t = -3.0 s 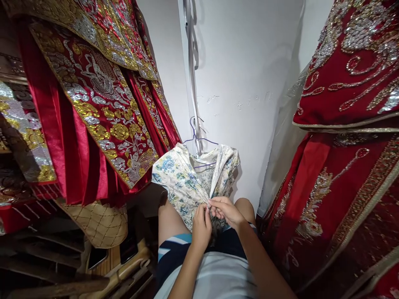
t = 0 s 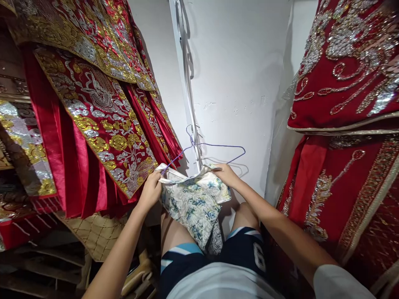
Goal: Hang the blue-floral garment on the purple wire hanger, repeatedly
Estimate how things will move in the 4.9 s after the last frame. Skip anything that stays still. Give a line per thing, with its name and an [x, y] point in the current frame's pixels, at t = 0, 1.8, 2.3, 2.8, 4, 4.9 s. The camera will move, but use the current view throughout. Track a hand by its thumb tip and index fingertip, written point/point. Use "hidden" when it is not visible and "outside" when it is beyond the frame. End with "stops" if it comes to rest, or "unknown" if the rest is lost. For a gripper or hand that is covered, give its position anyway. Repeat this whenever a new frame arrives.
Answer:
blue-floral white garment: [196, 203] [204, 184] [157, 226] [202, 191] [194, 193] [192, 186]
purple wire hanger: [198, 154] [198, 154] [206, 149] [214, 144] [199, 156] [199, 156]
left hand: [164, 179]/[166, 181] [165, 162]/[162, 168] unknown
right hand: [211, 172]/[215, 176] [236, 139]/[232, 141] [212, 174]/[207, 173] [248, 153]/[246, 157] [212, 208]/[216, 218] [205, 195]/[205, 207]

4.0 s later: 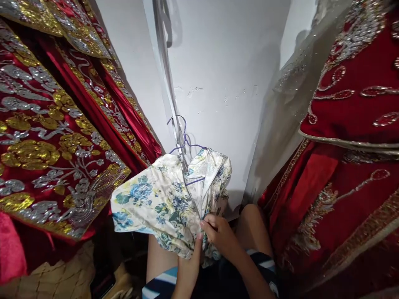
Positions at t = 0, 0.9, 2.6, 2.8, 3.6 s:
blue-floral white garment: [178, 203] [175, 200] [202, 192] [208, 191] [223, 251]
left hand: [200, 234]/[195, 225] [196, 237]/[198, 244] [152, 206]/[155, 208] [176, 214]/[175, 216] [217, 253]/[214, 242]
right hand: [201, 223]/[206, 234] [193, 215]/[194, 228] [206, 238]/[211, 246] [216, 243]/[218, 253] [216, 218]/[213, 220]

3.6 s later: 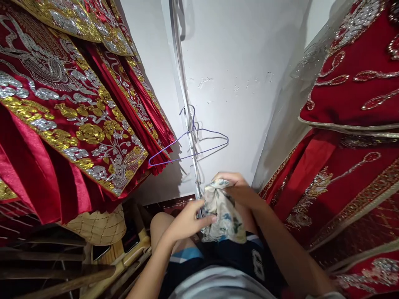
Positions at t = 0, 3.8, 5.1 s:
blue-floral white garment: [221, 214] [189, 184] [192, 181]
right hand: [217, 189]/[215, 190] [208, 197]/[207, 202] [202, 206]/[203, 217]

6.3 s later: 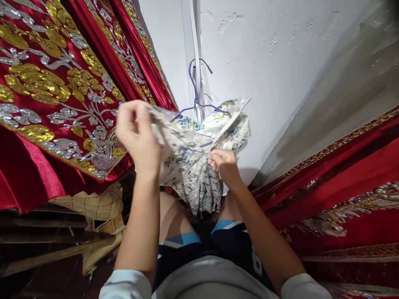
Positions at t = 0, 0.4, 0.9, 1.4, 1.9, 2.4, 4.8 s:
blue-floral white garment: [196, 158] [210, 157] [219, 191] [210, 194] [193, 186] [200, 175] [154, 211]
left hand: [142, 115]/[150, 111] [157, 170]/[156, 161] [210, 176]/[213, 179] [190, 193]/[185, 202] [151, 167]/[152, 166] [155, 131]/[160, 130] unknown
right hand: [209, 154]/[209, 163] [219, 182]/[220, 192] unknown

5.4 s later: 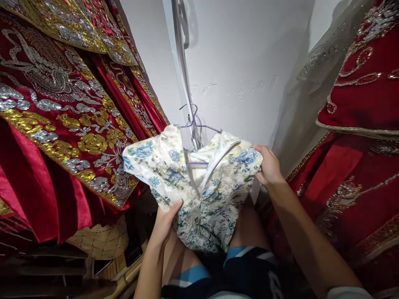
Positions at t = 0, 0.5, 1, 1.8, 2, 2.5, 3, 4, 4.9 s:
blue-floral white garment: [196, 187] [190, 189] [191, 194] [197, 186] [197, 182] [203, 186] [209, 185] [214, 224] [196, 198]
left hand: [179, 201]/[173, 189] [204, 216]/[196, 202] [198, 218]/[195, 208] [210, 224]/[214, 228] [205, 217]/[208, 222] [193, 152]/[194, 153] [167, 188]/[168, 185] [203, 206]/[199, 188] [148, 185]/[154, 186]
right hand: [257, 146]/[254, 149] [210, 212]/[209, 218] [205, 222]/[202, 225] [213, 178]/[214, 186] [207, 149]/[205, 155] [200, 163]/[200, 169] [215, 199]/[216, 207] [219, 202]/[211, 211] [209, 161]/[217, 166]

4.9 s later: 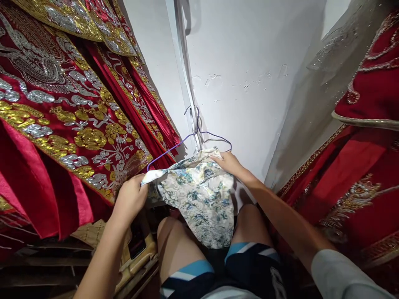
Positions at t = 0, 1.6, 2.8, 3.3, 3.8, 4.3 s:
blue-floral white garment: [198, 195] [210, 189] hidden hidden [194, 191] [191, 181]
left hand: [149, 181]/[155, 182] [164, 153]/[164, 156] unknown
right hand: [211, 157]/[219, 163] [253, 147]/[241, 150] [290, 248]/[235, 230] [235, 207]/[221, 214] [209, 211]/[215, 220] [204, 213]/[204, 224]

